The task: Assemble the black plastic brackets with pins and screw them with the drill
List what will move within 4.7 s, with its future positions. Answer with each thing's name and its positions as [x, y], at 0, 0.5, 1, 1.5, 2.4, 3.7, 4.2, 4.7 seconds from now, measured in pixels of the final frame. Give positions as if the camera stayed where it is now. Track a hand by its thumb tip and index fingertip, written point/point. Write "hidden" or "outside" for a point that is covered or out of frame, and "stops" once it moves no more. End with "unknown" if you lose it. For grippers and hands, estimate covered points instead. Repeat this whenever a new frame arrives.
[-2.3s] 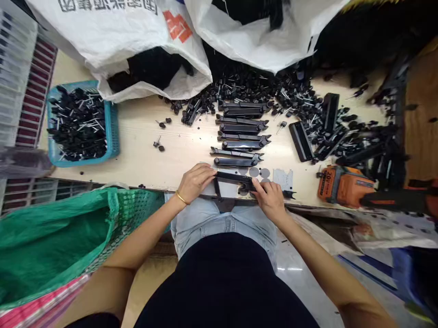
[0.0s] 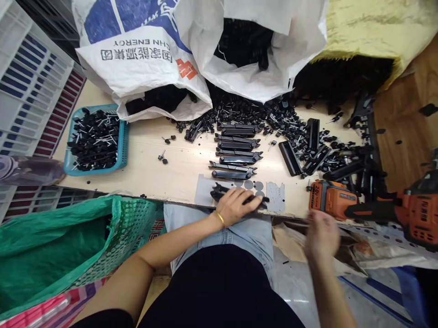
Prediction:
orange cordless drill: [380, 210] [386, 200] [317, 157] [266, 126] [269, 145] [254, 174] [267, 198] [255, 196]
left hand: [252, 204]/[260, 198] [267, 168]/[258, 148] [265, 150]/[253, 139] [269, 149]/[250, 135] [269, 155]/[257, 152] unknown
right hand: [310, 215]/[305, 201] [368, 188]/[378, 174] unknown

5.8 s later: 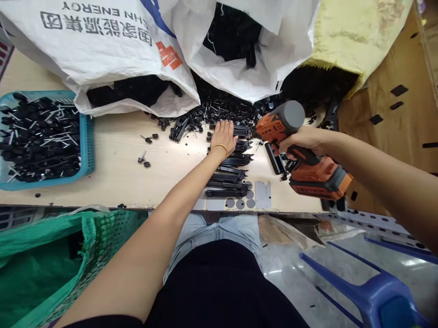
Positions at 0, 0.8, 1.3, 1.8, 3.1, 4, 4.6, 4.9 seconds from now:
orange cordless drill: [301, 152] [306, 179] [300, 184] [291, 200] [337, 242] [360, 216] stops
left hand: [236, 136]/[231, 122] [235, 151]/[232, 133] [234, 153]/[234, 137] [229, 170]/[230, 153] [238, 193]/[237, 181] [219, 186]/[234, 202] [217, 182]/[234, 189] [212, 168]/[224, 177]
right hand: [276, 153]/[272, 145] [281, 174]/[276, 169] [271, 182]/[266, 171] [271, 198]/[265, 190] [304, 222]/[299, 205] [306, 218]/[304, 218] [240, 139]/[241, 133] [234, 147]/[236, 138]

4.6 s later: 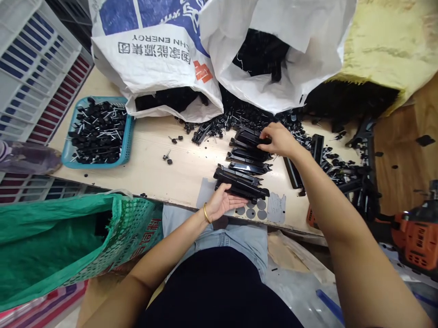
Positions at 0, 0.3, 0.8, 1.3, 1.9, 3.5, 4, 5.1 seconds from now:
bunch of assembled black brackets: [246, 164] [244, 169] [244, 176] [154, 214] hidden hidden hidden hidden
black plastic channel piece: [292, 171] [292, 171] [292, 171] [292, 171] [292, 171] [292, 171] [292, 171] [268, 151]
left hand: [230, 186]/[245, 196] [226, 173]/[237, 182] [234, 162]/[229, 166] [144, 198]/[158, 188] [133, 266]/[128, 265] [185, 105]/[176, 96] [197, 133]/[201, 124] [218, 151]/[214, 144]
right hand: [257, 148]/[259, 142] [251, 155]/[253, 147] [254, 173]/[252, 170] [161, 209]/[172, 171] [103, 231]/[108, 211] [240, 193]/[239, 196] [240, 183]/[239, 186] [265, 154]/[270, 146]

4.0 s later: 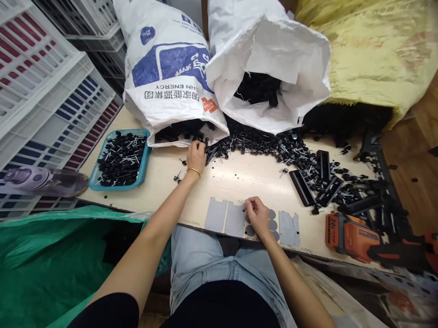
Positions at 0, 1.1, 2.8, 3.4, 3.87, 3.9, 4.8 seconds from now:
black plastic channel piece: [302, 188] [273, 168] [266, 202] [260, 207] [259, 215] [259, 214] [249, 207]
short black ball-tipped arm: hidden hidden hidden [191, 167] [218, 223] [220, 224] [237, 205]
flat black toothed link: hidden [221, 159] [215, 139] [209, 156] stops
left hand: [204, 154]/[207, 146] [224, 170]/[220, 164] [220, 142]/[218, 140] [192, 173]/[190, 166] [221, 213]/[221, 209] [220, 213]/[222, 210] [241, 202]/[241, 197]
right hand: [247, 201]/[246, 204] [270, 171]/[274, 163] [260, 198]/[263, 194] [253, 207]/[260, 202] [254, 212]/[258, 203] [253, 211]/[258, 202] [250, 212]/[248, 198]

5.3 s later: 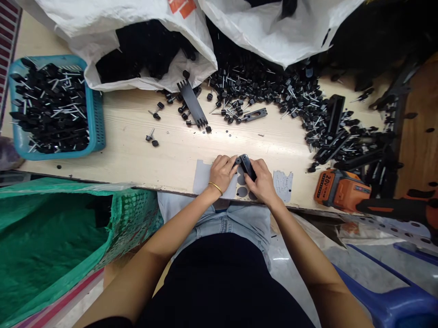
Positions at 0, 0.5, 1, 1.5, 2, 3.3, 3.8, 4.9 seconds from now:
black plastic channel piece: [248, 169] [246, 169] [248, 169] [246, 171] [237, 176] [244, 175] [241, 187] [243, 196]
short black ball-tipped arm: [236, 162] [237, 162] [239, 161] [238, 164] [220, 176] hidden hidden hidden
black forked bracket arm: hidden hidden hidden hidden hidden [288, 156] [283, 160] [278, 168]
left hand: [238, 163]/[238, 156] [236, 162]/[236, 155] [241, 161]/[246, 155] [240, 162]/[245, 154] [224, 169]/[228, 155] [239, 179]/[244, 173] [244, 195]/[247, 184] [237, 204]/[240, 195]
right hand: [245, 174]/[243, 160] [245, 175]/[242, 159] [246, 175]/[244, 156] [246, 176]/[245, 158] [334, 82]/[339, 66] [271, 170]/[274, 170] [266, 162]/[261, 170] [257, 171]/[259, 183]

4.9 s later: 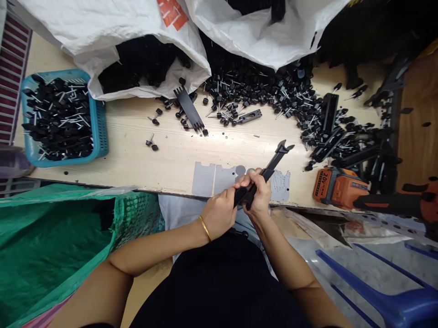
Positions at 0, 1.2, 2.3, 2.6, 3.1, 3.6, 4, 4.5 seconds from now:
black plastic channel piece: [240, 196] [231, 171] [231, 165] stops
short black ball-tipped arm: hidden [213, 187] [215, 179] stops
black-headed metal pin: [205, 132] [205, 132] [205, 132] [205, 130] [217, 151] [220, 138] [203, 140] [208, 161]
black-headed metal pin: hidden hidden [286, 113] [283, 128] [255, 165] hidden hidden hidden
black-headed metal pin: hidden hidden hidden hidden hidden hidden [280, 110] [280, 121]
left hand: [234, 204]/[237, 194] [233, 177]/[238, 166] [236, 169]/[252, 156] [205, 129]/[208, 132] [203, 146]/[205, 145] [218, 144]/[223, 138] [209, 145]/[208, 133] [209, 162]/[211, 159]
right hand: [251, 171]/[253, 182] [241, 178]/[240, 166] [288, 117]/[288, 110] [283, 131]/[282, 127] [257, 165]/[253, 162] [317, 131]/[330, 113] [278, 114]/[282, 105] [279, 121]/[281, 116]

